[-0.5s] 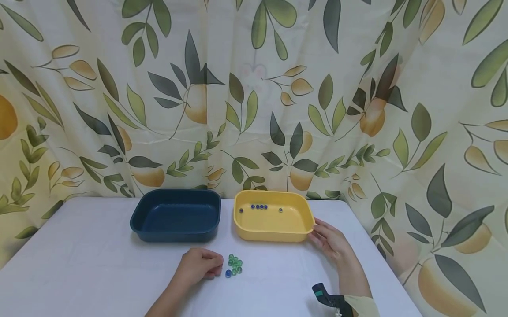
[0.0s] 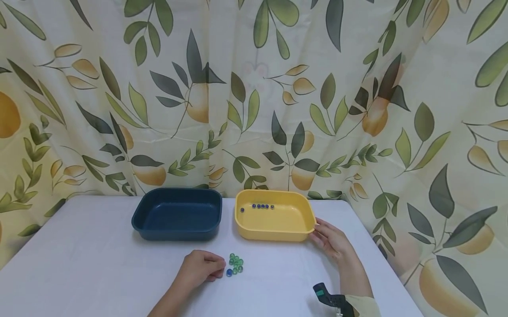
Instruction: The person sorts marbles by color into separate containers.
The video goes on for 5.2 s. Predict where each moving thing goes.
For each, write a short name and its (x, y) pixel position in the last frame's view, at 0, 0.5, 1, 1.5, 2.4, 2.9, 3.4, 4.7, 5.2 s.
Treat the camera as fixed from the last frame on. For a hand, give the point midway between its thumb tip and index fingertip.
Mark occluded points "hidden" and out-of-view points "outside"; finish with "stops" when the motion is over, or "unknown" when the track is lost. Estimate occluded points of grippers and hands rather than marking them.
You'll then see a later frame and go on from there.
blue glass marble: (229, 272) (229, 272) (231, 272) (231, 271) (230, 270) (231, 268) (229, 264) (231, 253) (237, 241)
left hand: (235, 263) (238, 268) (239, 270) (240, 272) (240, 271) (239, 270) (237, 266) (240, 253) (247, 241)

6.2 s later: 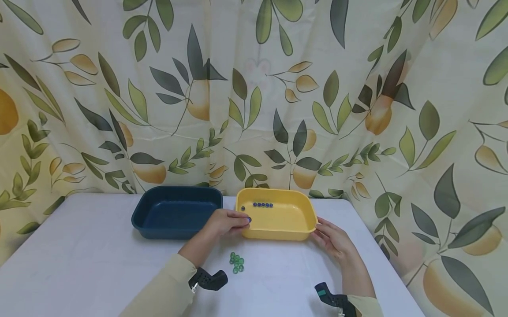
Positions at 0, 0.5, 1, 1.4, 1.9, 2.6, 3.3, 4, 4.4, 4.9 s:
blue glass marble: (249, 220) (252, 217) (255, 212) (285, 206) stops
left hand: (257, 219) (260, 216) (261, 212) (260, 209) (260, 209) (258, 212) (227, 202) (183, 190) (163, 188) (141, 193)

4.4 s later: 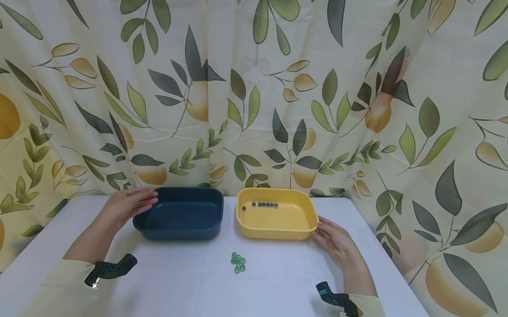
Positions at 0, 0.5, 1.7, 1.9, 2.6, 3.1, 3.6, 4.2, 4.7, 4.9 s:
left hand: (164, 189) (142, 194) (145, 211) (146, 212) stops
right hand: (326, 218) (327, 218) (326, 218) (327, 218) (326, 218) (326, 219) (326, 219) (323, 231) (299, 242) (289, 243)

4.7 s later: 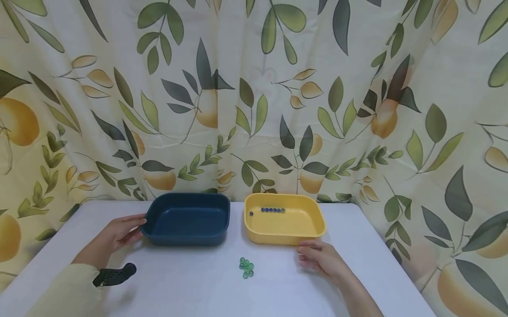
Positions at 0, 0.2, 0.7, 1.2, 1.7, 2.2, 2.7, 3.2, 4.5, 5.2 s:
green glass marble: (251, 266) (251, 266) (251, 266) (251, 266) (251, 266) (251, 266) (250, 266) (250, 265) (254, 264) (237, 261)
right hand: (307, 246) (297, 248) (277, 250) (265, 257) (260, 260) (258, 262) (258, 264) (258, 265) (263, 260) (247, 255)

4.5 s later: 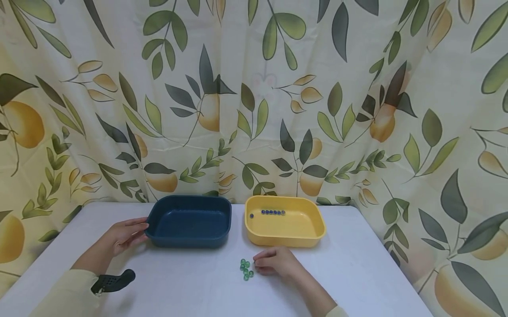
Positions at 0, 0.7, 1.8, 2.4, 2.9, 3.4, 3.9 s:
green glass marble: (255, 264) (239, 262) (222, 232) (216, 226) (188, 232) stops
right hand: (263, 261) (248, 257) (228, 225) (223, 218) (225, 214) (225, 215) (232, 219)

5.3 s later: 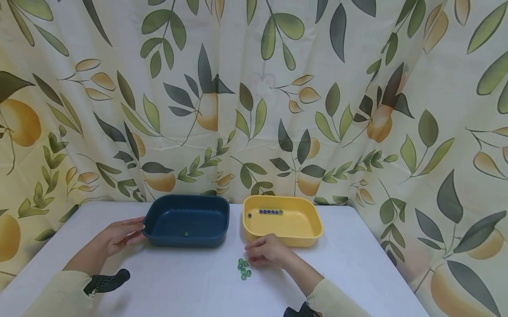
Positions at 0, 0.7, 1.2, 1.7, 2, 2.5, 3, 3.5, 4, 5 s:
green glass marble: (245, 263) (245, 263) (245, 263) (245, 264) (245, 263) (245, 262) (246, 260) (246, 262) (241, 260) (226, 242)
right hand: (255, 251) (253, 258) (252, 261) (253, 262) (253, 262) (253, 259) (255, 258) (255, 259) (250, 259) (234, 240)

